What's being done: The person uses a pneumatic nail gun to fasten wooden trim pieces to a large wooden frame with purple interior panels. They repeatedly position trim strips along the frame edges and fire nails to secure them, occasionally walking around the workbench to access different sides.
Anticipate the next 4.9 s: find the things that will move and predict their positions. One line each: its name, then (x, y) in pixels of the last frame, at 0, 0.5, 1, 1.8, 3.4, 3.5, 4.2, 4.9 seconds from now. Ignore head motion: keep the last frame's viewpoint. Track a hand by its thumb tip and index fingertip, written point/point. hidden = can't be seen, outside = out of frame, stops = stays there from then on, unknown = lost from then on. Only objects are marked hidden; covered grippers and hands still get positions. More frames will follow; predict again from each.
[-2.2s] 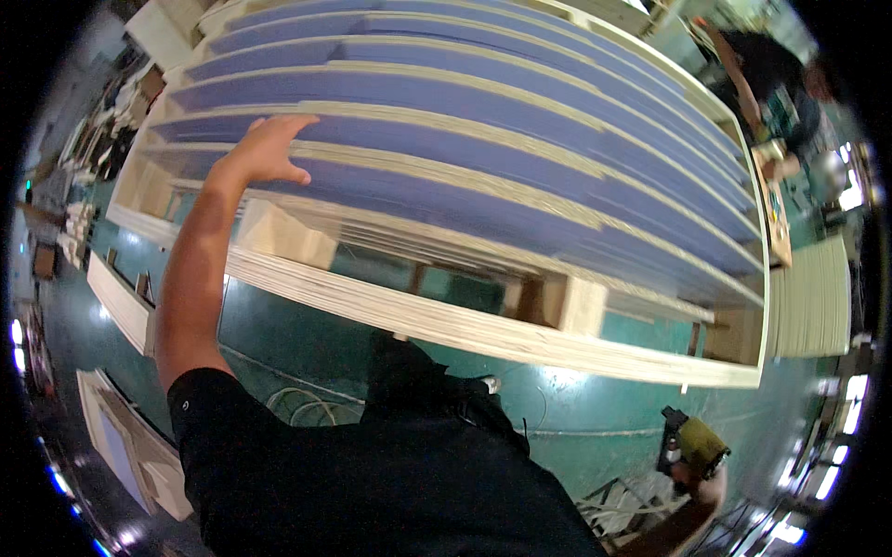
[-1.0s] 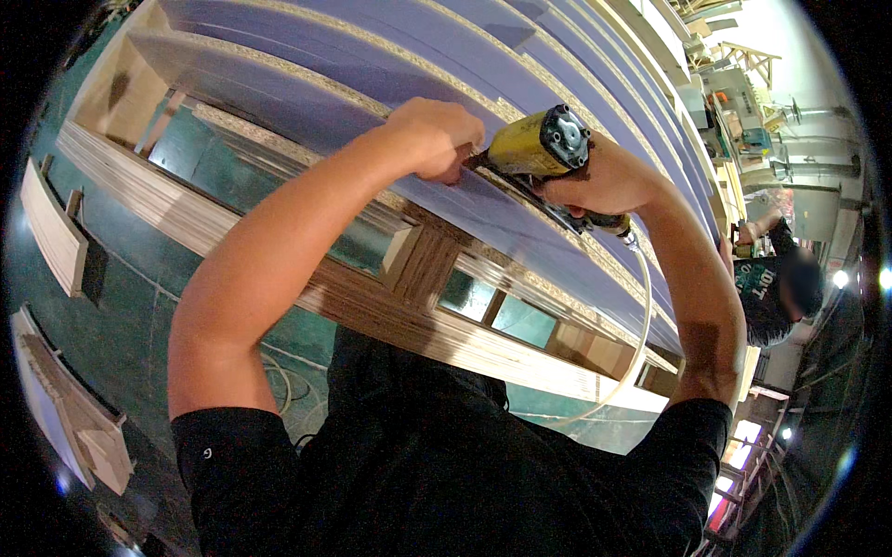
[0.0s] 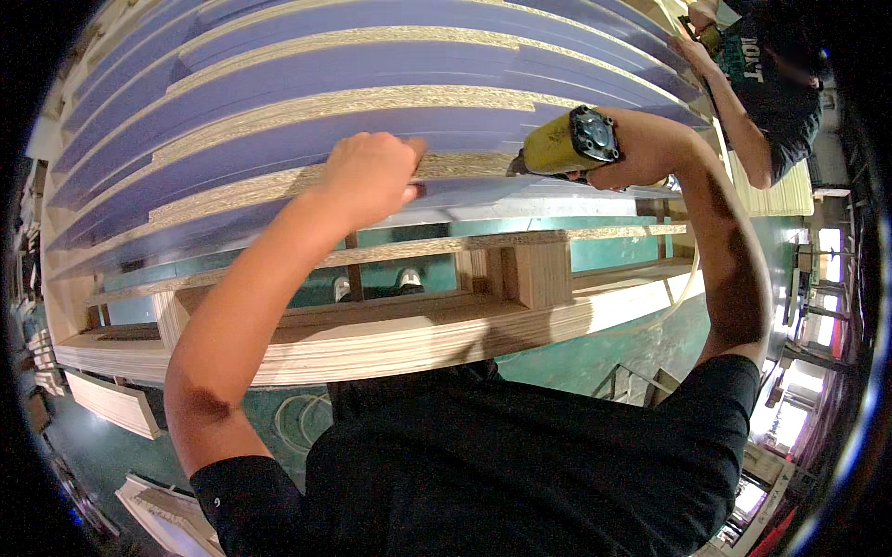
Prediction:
yellow and black pneumatic nail gun: (571, 145) (579, 142) (465, 100) (166, 104) (173, 108) (177, 98) (232, 76) (549, 73)
left hand: (417, 189)/(405, 163) (415, 189)/(400, 160) (186, 168)/(176, 131) (204, 151)/(201, 122) (176, 138)/(196, 117) (215, 149)/(214, 127) (200, 154)/(197, 124) (405, 122)/(397, 97)
right hand: (597, 189)/(568, 151) (599, 185)/(583, 158) (496, 135)/(473, 99) (181, 129)/(189, 116) (186, 137)/(186, 136) (196, 131)/(199, 124) (253, 105)/(258, 97) (575, 113)/(564, 100)

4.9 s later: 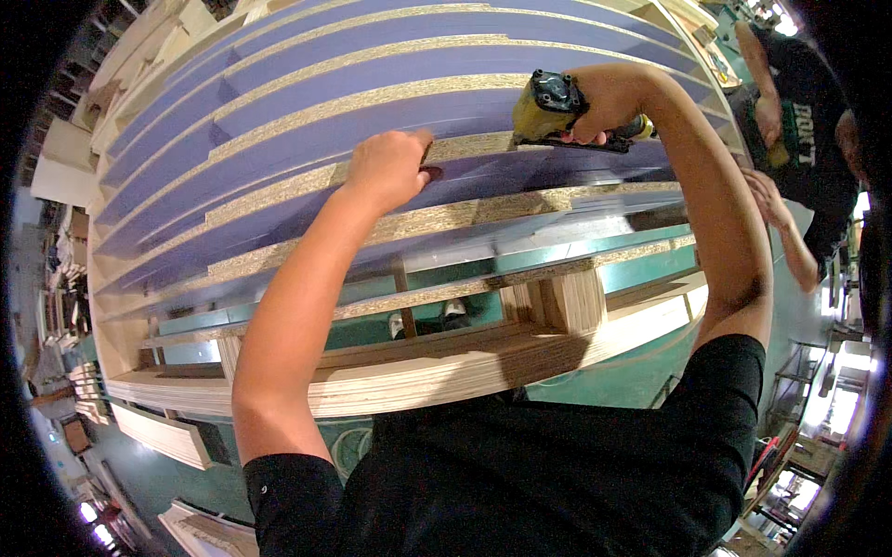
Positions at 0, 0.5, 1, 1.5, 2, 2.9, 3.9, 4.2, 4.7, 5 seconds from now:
yellow and black pneumatic nail gun: (551, 109) (556, 108) (374, 55) (227, 109) (257, 93) (545, 51) (276, 80) (220, 111) (226, 104) (227, 106)
left hand: (429, 173)/(419, 151) (435, 174)/(418, 148) (293, 154)/(282, 124) (251, 163)/(245, 139) (244, 163)/(240, 140) (421, 117)/(410, 89) (241, 166)/(237, 139) (256, 154)/(243, 135) stops
right hand: (581, 144)/(569, 132) (590, 140)/(576, 128) (407, 78)/(399, 70) (248, 124)/(253, 116) (282, 111)/(285, 103) (576, 79)/(558, 75) (302, 98)/(299, 92) (244, 123)/(248, 119) stops

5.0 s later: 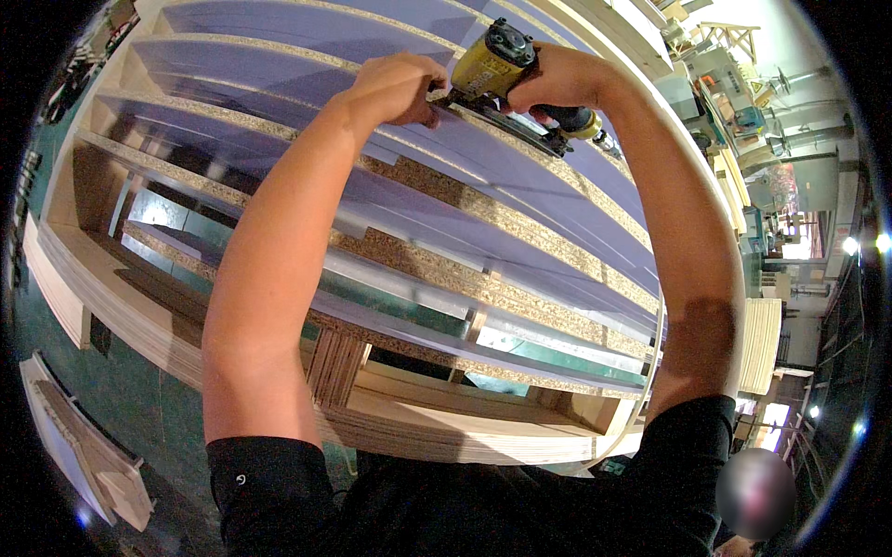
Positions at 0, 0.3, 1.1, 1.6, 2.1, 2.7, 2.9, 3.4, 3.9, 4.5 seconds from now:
yellow and black pneumatic nail gun: (495, 65) (510, 67) (507, 28) (621, 115) (682, 197) (687, 192) (695, 155) (612, 60) outside outside
left hand: (431, 122)/(441, 87) (426, 114)/(438, 80) (443, 79)/(443, 54) (457, 86)/(464, 56) (591, 166)/(604, 149) (587, 166)/(601, 148) (601, 170)/(609, 147) (474, 32)/(482, 7) (457, 32)/(461, 16) (459, 33)/(460, 14)
right hand: (511, 109)/(504, 98) (527, 107)/(519, 95) (516, 66)/(517, 64) (629, 149)/(617, 141) (685, 230)/(676, 216) (686, 222)/(680, 211) (700, 187)/(699, 181) (631, 87)/(627, 81) (533, 30)/(537, 31) (518, 25)/(520, 22)

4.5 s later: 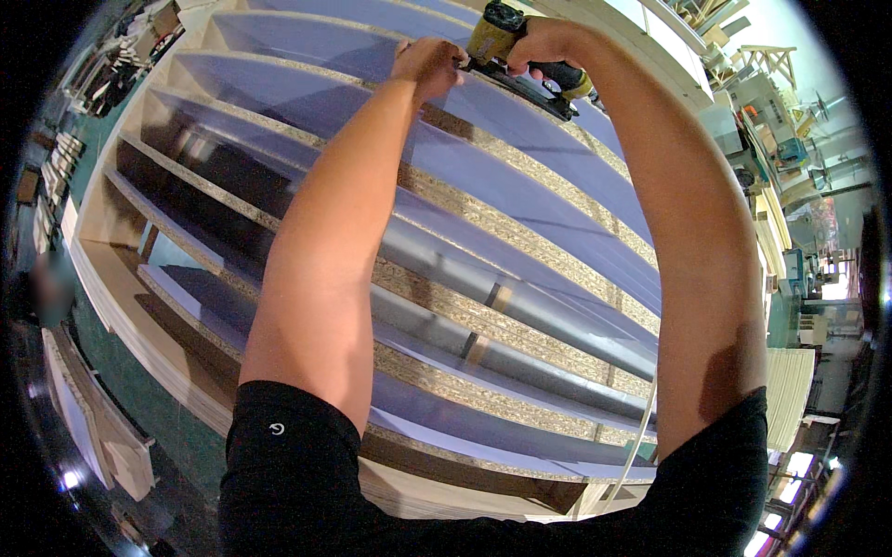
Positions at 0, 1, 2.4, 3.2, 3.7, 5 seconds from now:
yellow and black pneumatic nail gun: (499, 38) (681, 149) (756, 242) (731, 230) (738, 225) (539, 51)
left hand: (458, 81)/(460, 59) (450, 81)/(453, 56) (620, 184)/(620, 158) (632, 151)/(631, 149) (625, 147)/(640, 138) (477, 37)/(474, 39)
right hand: (514, 71)/(518, 67) (654, 173)/(640, 159) (719, 245)/(715, 227) (712, 216)/(703, 200) (717, 219)/(715, 212) (543, 35)/(545, 36)

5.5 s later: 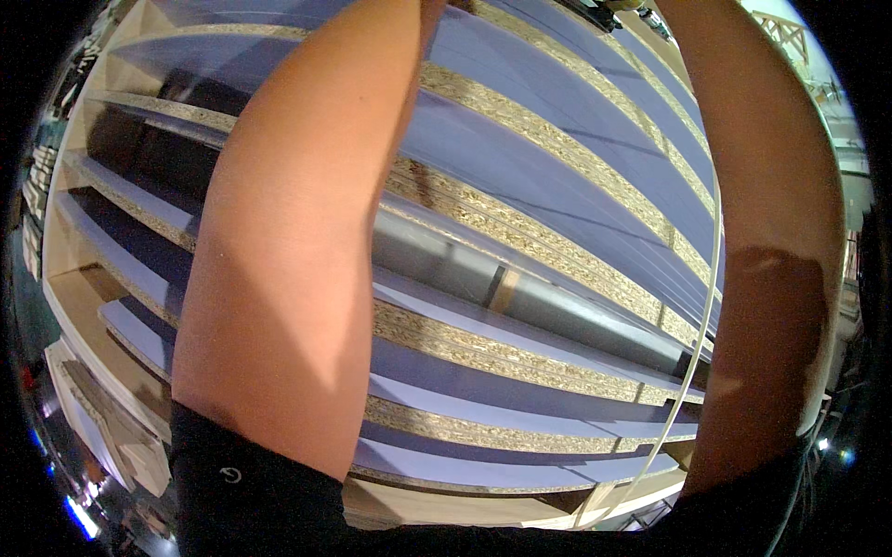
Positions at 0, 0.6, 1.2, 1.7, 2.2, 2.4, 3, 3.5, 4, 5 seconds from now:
yellow and black pneumatic nail gun: (602, 10) (787, 416) outside outside outside outside outside hidden hidden hidden
left hand: outside outside (461, 508)/(470, 485) outside/(474, 545) (475, 487)/(473, 483) (477, 462)/(477, 457) (508, 498)/(510, 488) (555, 485)/(553, 479) (596, 442)/(591, 439) (731, 271)/(730, 272)
right hand: outside (700, 310)/(703, 277) (629, 526)/(642, 500) outside outside outside outside outside (699, 532)/(702, 532) (698, 358)/(696, 362)

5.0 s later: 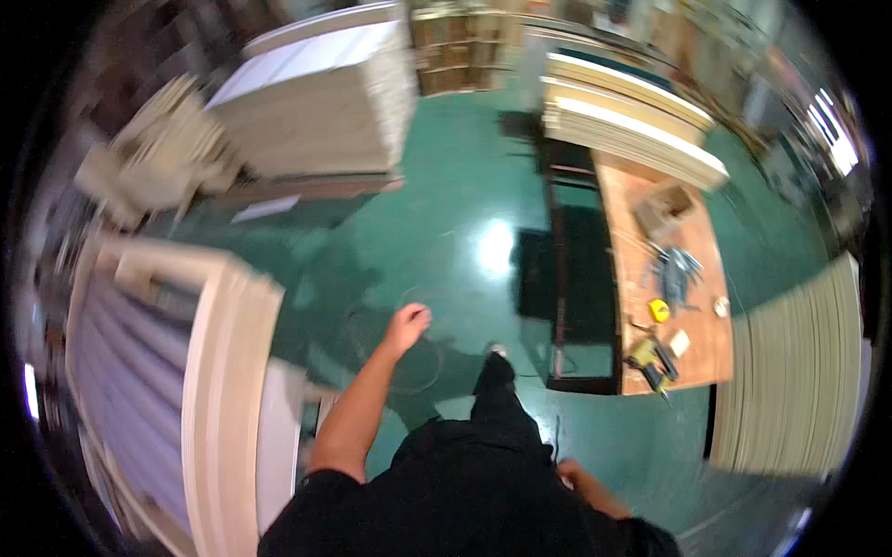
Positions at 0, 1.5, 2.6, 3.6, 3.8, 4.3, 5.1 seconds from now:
curved plywood trim piece: (636, 141) (645, 150) (303, 14) (166, 431) (169, 460) (177, 454) (179, 455)
left hand: (426, 312)/(430, 314) (586, 103)/(600, 91) (407, 230)/(380, 218) (163, 460)/(144, 440) (170, 489)/(151, 470) (168, 482)/(154, 466) (173, 489)/(151, 471)
right hand: (546, 463)/(546, 469) (671, 161)/(662, 163) (350, 53)/(341, 26) (162, 378)/(138, 382) (163, 428)/(141, 419) (167, 423)/(142, 422) (170, 423)/(145, 424)

